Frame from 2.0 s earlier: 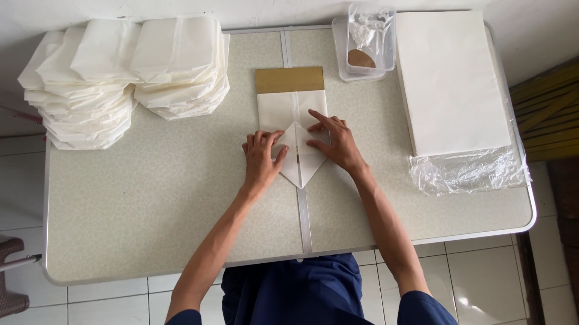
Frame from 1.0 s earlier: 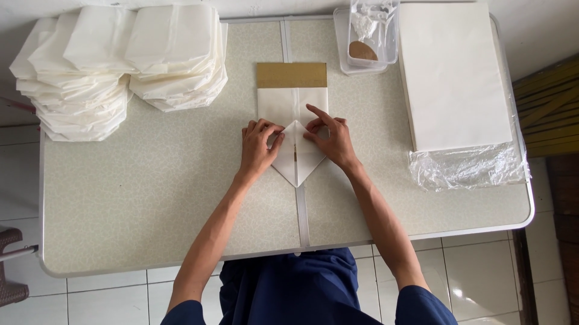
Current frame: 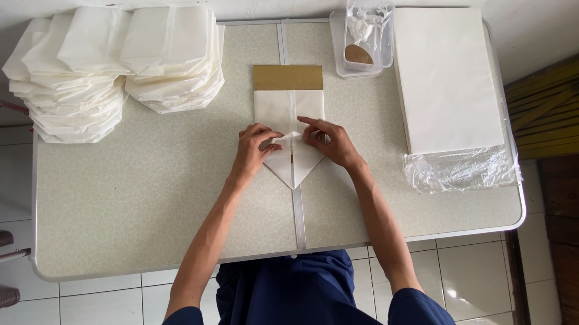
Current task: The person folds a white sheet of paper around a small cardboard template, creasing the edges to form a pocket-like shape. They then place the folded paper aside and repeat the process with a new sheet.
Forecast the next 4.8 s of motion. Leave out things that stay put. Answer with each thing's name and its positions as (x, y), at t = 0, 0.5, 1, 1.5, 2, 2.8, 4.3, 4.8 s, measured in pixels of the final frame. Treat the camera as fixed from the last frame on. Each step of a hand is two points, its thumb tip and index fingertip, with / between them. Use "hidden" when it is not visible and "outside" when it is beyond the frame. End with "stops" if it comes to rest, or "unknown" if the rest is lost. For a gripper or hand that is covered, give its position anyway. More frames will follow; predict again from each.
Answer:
white folded paper bag: (290, 131) (290, 131) (291, 131) (290, 131) (290, 130) (291, 129) (291, 129) (295, 120)
brown cardboard template: (288, 78) (286, 78) (288, 78) (288, 77) (287, 76) (288, 76) (289, 76) (293, 67)
left hand: (284, 146)/(281, 138) (284, 146)/(283, 144) (280, 145)/(283, 147) (286, 148)/(277, 149) (291, 148)/(288, 142) (277, 140)/(274, 147) (279, 140)/(276, 147) (273, 136)/(275, 132)
right hand: (307, 142)/(299, 119) (310, 144)/(300, 119) (310, 143)/(298, 123) (317, 140)/(297, 127) (305, 138)/(301, 112) (309, 140)/(300, 112) (307, 138)/(302, 111) (310, 128)/(308, 112)

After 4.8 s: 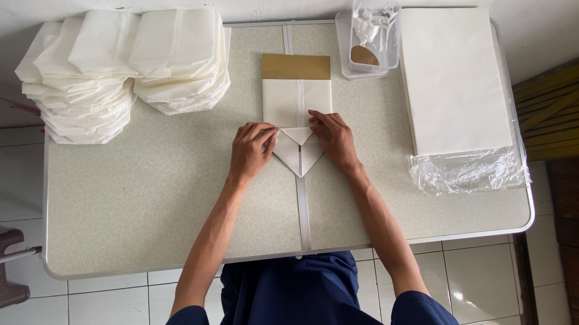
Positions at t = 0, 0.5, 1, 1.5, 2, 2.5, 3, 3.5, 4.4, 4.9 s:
white folded paper bag: (298, 120) (293, 118) (294, 116) (295, 112) stops
brown cardboard template: (296, 67) (283, 66) (286, 65) (287, 61) stops
left hand: (276, 136)/(277, 131) (268, 135)/(275, 127) (291, 148)/(294, 132) (291, 147)/(292, 125) (292, 148)/(290, 121) (284, 140)/(290, 120) (291, 148)/(292, 124) stops
right hand: (313, 127)/(310, 112) (304, 135)/(304, 115) (299, 143)/(303, 111) (384, 52)/(381, 34) (392, 63)/(373, 34) (376, 57)/(354, 50) (312, 150)/(294, 156) (317, 148)/(298, 161) (321, 155)/(308, 166) (322, 154)/(307, 166)

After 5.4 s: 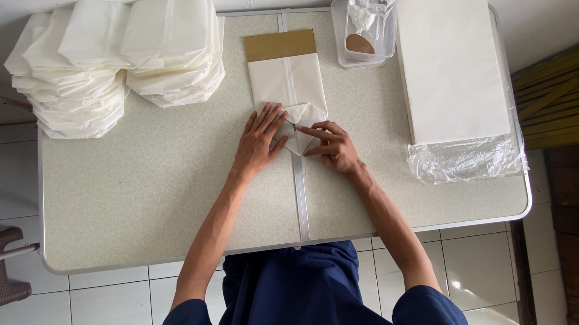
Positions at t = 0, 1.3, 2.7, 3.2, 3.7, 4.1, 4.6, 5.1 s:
brown cardboard template: (280, 45) (280, 45) (291, 48) stops
left hand: (288, 137)/(288, 114) (288, 137)/(288, 113) (286, 139)/(284, 138) (289, 132)/(285, 134) (289, 133)/(281, 135) (289, 131)/(275, 138) (278, 137)/(284, 123) (288, 133)/(290, 122)
right hand: (323, 139)/(304, 155) (321, 136)/(303, 151) (309, 135)/(307, 114) (305, 132)/(304, 114) (305, 131)/(305, 113) stops

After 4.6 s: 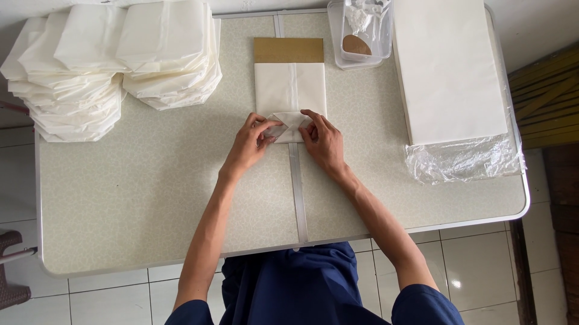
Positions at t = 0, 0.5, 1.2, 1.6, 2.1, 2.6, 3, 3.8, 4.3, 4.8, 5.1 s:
brown cardboard template: (289, 50) (287, 50) (287, 51) (287, 51) (284, 52) (286, 52) (286, 52) (285, 52) (283, 53) (276, 56) (277, 57)
left hand: (275, 139)/(280, 125) (284, 135)/(287, 123) (284, 135)/(283, 116) (278, 138)/(288, 122) (285, 135)/(290, 113) (282, 138)/(278, 112) (270, 128)/(274, 121) (261, 135)/(274, 135) (280, 139)/(275, 138) (281, 141)/(254, 107) (287, 148)/(296, 125)
right hand: (303, 129)/(303, 110) (303, 129)/(303, 111) (298, 127)/(312, 91) (302, 129)/(313, 92) (301, 131)/(312, 95) (303, 131)/(312, 96) (304, 131)/(314, 96) (321, 135)/(308, 112) (302, 142)/(301, 109) (299, 140)/(300, 105) (298, 140)/(317, 95)

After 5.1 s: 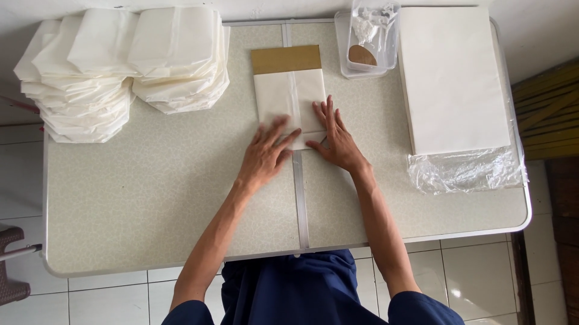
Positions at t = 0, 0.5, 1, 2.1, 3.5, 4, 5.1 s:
white folded paper bag: (290, 108) (291, 107) (293, 106) (289, 102) (294, 118) (306, 119) (301, 124)
brown cardboard template: (286, 60) (288, 55) (291, 55) (280, 54) (253, 87) (251, 107) (241, 118)
left hand: (292, 150)/(302, 128) (266, 131)/(256, 122) (259, 136)/(264, 117) (301, 156)/(305, 129) (289, 147)/(299, 135) (262, 128)/(254, 111) (255, 131)/(258, 130)
right hand: (304, 143)/(324, 99) (301, 142)/(351, 92) (302, 142)/(348, 92) (298, 137)/(335, 92) (326, 126)/(347, 91) (347, 114)/(353, 95) (354, 115)/(353, 90)

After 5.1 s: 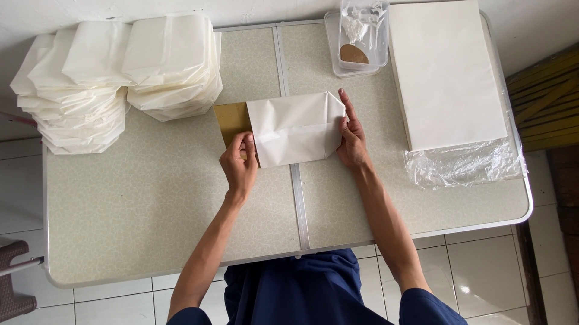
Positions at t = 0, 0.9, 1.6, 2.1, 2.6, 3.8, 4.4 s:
white folded paper bag: (295, 129) (294, 131) (297, 135) (288, 123) (276, 123) (284, 128) (288, 129)
brown cardboard template: (235, 126) (234, 126) (238, 132) (228, 126) (215, 123) (233, 136) (234, 136)
left hand: (250, 138)/(253, 137) (254, 140)/(254, 132) (253, 144)/(263, 128) (263, 150)/(252, 122) (230, 133)/(206, 117) (231, 127)/(226, 137) (232, 126)/(229, 137)
right hand: (347, 117)/(346, 93) (346, 118)/(346, 93) (353, 118)/(347, 95) (332, 124)/(347, 94) (321, 127)/(340, 94) (327, 119)/(345, 91) (331, 119)/(342, 94)

